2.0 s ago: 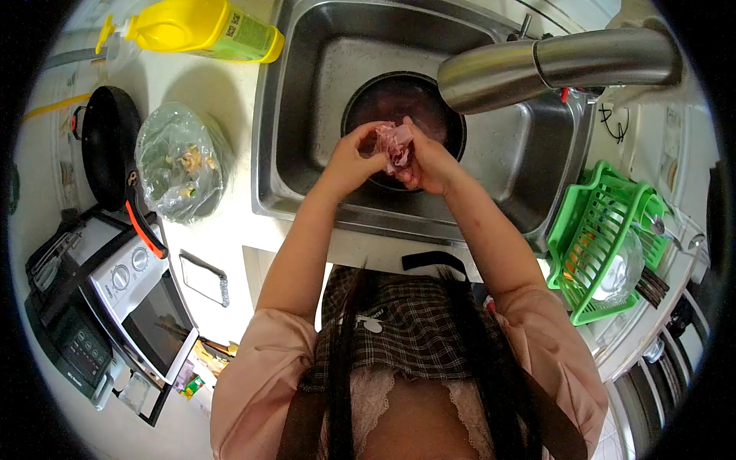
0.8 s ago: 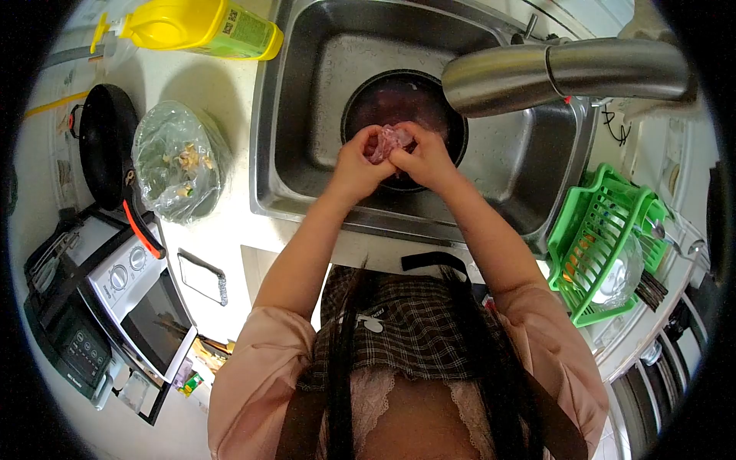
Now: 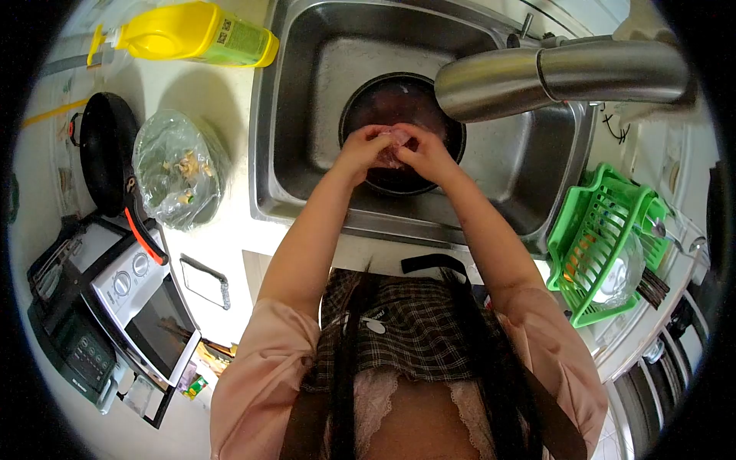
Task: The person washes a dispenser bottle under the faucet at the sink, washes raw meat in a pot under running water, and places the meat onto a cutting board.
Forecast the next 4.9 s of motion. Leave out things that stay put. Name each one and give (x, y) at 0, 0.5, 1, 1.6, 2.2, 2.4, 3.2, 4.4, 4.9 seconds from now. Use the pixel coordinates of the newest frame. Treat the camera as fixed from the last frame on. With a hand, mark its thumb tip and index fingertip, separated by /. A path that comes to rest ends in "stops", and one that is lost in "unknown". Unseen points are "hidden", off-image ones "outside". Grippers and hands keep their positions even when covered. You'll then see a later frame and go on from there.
raw meat pieces: (393, 146) (390, 152) (392, 137) (390, 132) (390, 138) (391, 142) (394, 150) (392, 139) (394, 127)
left hand: (399, 137)/(393, 134) (387, 138)/(392, 142) (396, 143)/(384, 136) (397, 145)/(377, 117) (397, 154)/(383, 126) (401, 160)/(388, 133) (383, 145)/(381, 135) (371, 104)/(375, 122) (386, 122)/(373, 102)
right hand: (397, 151)/(395, 129) (393, 142)/(393, 132) (409, 120)/(405, 116) (398, 124)/(390, 113) (398, 145)/(397, 126) (402, 150)/(400, 131) (397, 138)/(394, 138) (393, 122)/(391, 125) (394, 115)/(400, 98)

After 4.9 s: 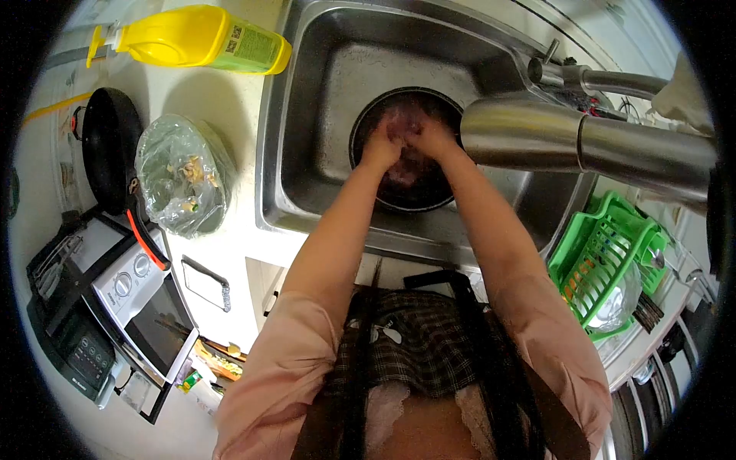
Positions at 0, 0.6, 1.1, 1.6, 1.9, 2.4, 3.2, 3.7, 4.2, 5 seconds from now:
pot with black interior: (411, 148) (411, 148) (415, 163) (434, 172) (434, 182) (447, 199) (497, 208) (482, 186) (397, 142) (397, 142)
raw meat pieces: (405, 140) (416, 159) (434, 171) (451, 176) (453, 182) (469, 179) hidden hidden (392, 153) (387, 147)
left hand: (397, 136)/(385, 113) (398, 131)/(385, 117) (440, 149)/(431, 143) (445, 155)/(411, 146) (444, 157)/(419, 125) (460, 161)/(448, 129) (507, 168)/(518, 147) (503, 168)/(499, 144) (382, 150)/(370, 129) (375, 155)/(372, 142)
right hand: (406, 128)/(413, 111) (470, 159)/(482, 151) (466, 181)/(468, 175) (481, 187)/(487, 180) (486, 196)/(496, 195) (481, 214)/(490, 207) (492, 222)/(499, 213) (478, 184)/(486, 179) (498, 118)/(506, 98) (519, 164)/(538, 124)

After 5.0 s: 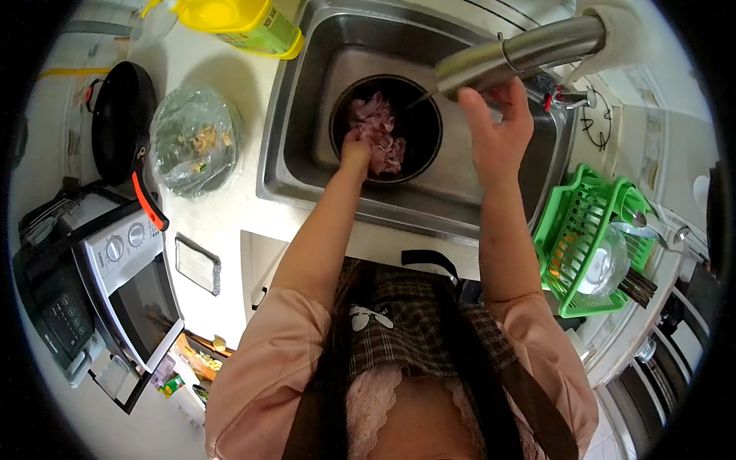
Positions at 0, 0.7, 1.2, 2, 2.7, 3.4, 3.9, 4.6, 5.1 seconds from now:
raw meat pieces: (377, 133) (375, 133) (379, 133) (379, 121) (367, 116) (370, 131) (371, 141) stops
left hand: (366, 139)/(364, 129) (366, 139)/(354, 132) (363, 119)/(369, 120) (366, 109)/(359, 113) (381, 115)/(387, 118) (367, 113)/(357, 113) (378, 111)/(368, 108) (416, 67)/(406, 61) (408, 130)/(384, 111)
right hand: (476, 86)/(489, 67) (454, 86)/(466, 83) (393, 124)/(411, 115) (393, 112)/(392, 111) (384, 115)/(385, 112) (380, 126)/(380, 111) (395, 121)/(395, 116) (419, 75)/(395, 74) (419, 101)/(412, 96)

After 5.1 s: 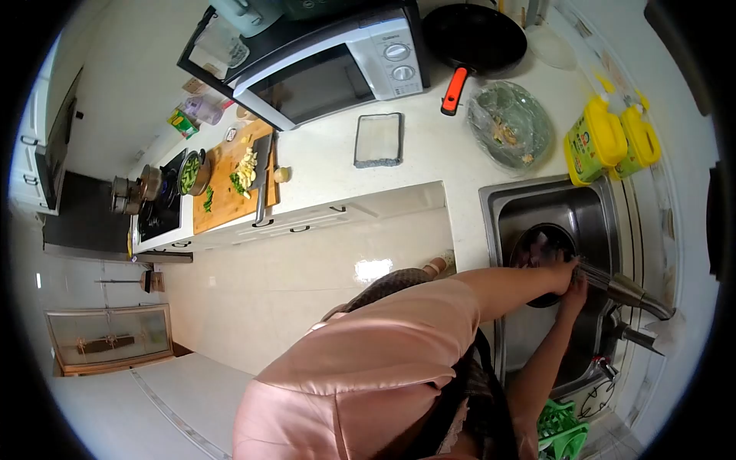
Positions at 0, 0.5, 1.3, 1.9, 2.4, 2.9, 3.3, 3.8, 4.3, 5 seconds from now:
pink bowl of garlic cloves: hidden (247, 107) (247, 107) (247, 107) (248, 106) (221, 116) (235, 104) (265, 82) stops
small clear plastic bowl: hidden hidden (228, 132) (228, 117) (231, 116) (228, 121) (241, 108) (270, 87) stops
left hand: (563, 279)/(566, 259) (520, 305)/(519, 304) (235, 141)/(230, 136) (220, 120)/(231, 126) (247, 117)/(248, 121) (222, 126)/(222, 131) (236, 114)/(236, 118) (261, 90)/(263, 94) (253, 100)/(253, 103) (180, 199)/(184, 198)
right hand: (579, 276)/(577, 271) (555, 303)/(559, 300) (451, 273)/(459, 273) (408, 278)/(416, 278) (419, 274)/(426, 273) (416, 270)/(421, 269) (407, 267)/(414, 267) (396, 270)/(401, 270) (403, 260)/(409, 262) (364, 182)/(372, 184)

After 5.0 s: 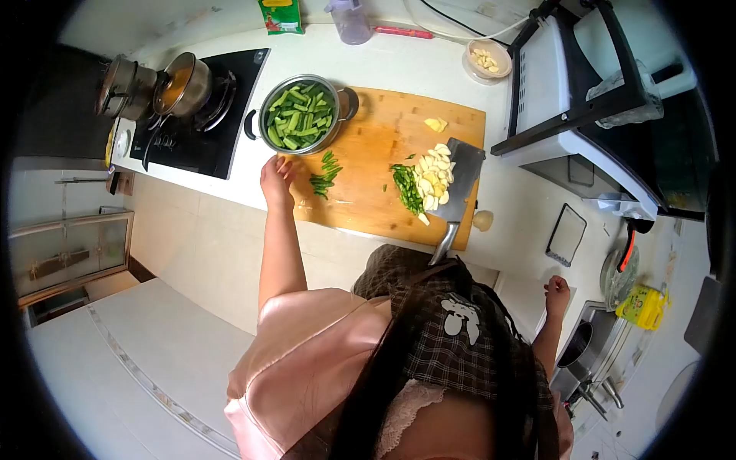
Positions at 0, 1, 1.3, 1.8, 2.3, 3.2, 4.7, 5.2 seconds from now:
small pile of sliced green vegetables: (325, 175) (353, 150) (371, 127) (385, 107) (409, 135) stops
left hand: (275, 159)/(279, 156) (368, 151)/(362, 140) (385, 126)/(383, 120) (398, 106)/(392, 95) (530, 214)/(535, 210) (586, 341)/(586, 341) (567, 328)/(564, 330) (569, 326)/(564, 330)
right hand: (553, 278)/(552, 278) (538, 301)/(538, 301) (539, 310)/(540, 309) (532, 344)/(531, 343) (534, 361)/(536, 359) (564, 351)/(566, 351) (571, 340)/(568, 334) (566, 332)/(558, 326)

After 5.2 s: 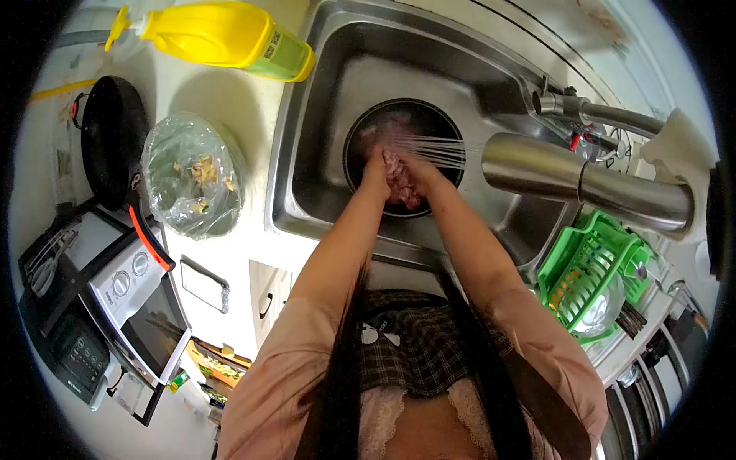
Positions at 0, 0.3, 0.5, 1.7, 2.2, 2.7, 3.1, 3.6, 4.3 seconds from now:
pot with black interior: (404, 156) (404, 156) (404, 156) (404, 156) (409, 158) (415, 142) (392, 211) (315, 374) (280, 437)
raw meat pieces: (398, 167) (396, 151) (395, 162) (403, 173) (404, 162) (407, 152) (390, 209) (313, 377) (279, 432)
left hand: (380, 142)/(392, 151) (388, 149)/(378, 144) (371, 146)/(379, 153) (354, 172)/(346, 141) (367, 186)/(369, 187) (372, 191)/(373, 197) (352, 255)/(358, 260) (310, 395)/(321, 394) (296, 434)/(298, 433)
right hand: (392, 151)/(385, 157) (402, 131)/(411, 117) (382, 162)/(381, 138) (501, 98)/(498, 83) (531, 84)/(526, 68) (543, 71)/(531, 61) (540, 117)/(519, 104) (344, 377)/(346, 353) (268, 424)/(273, 422)

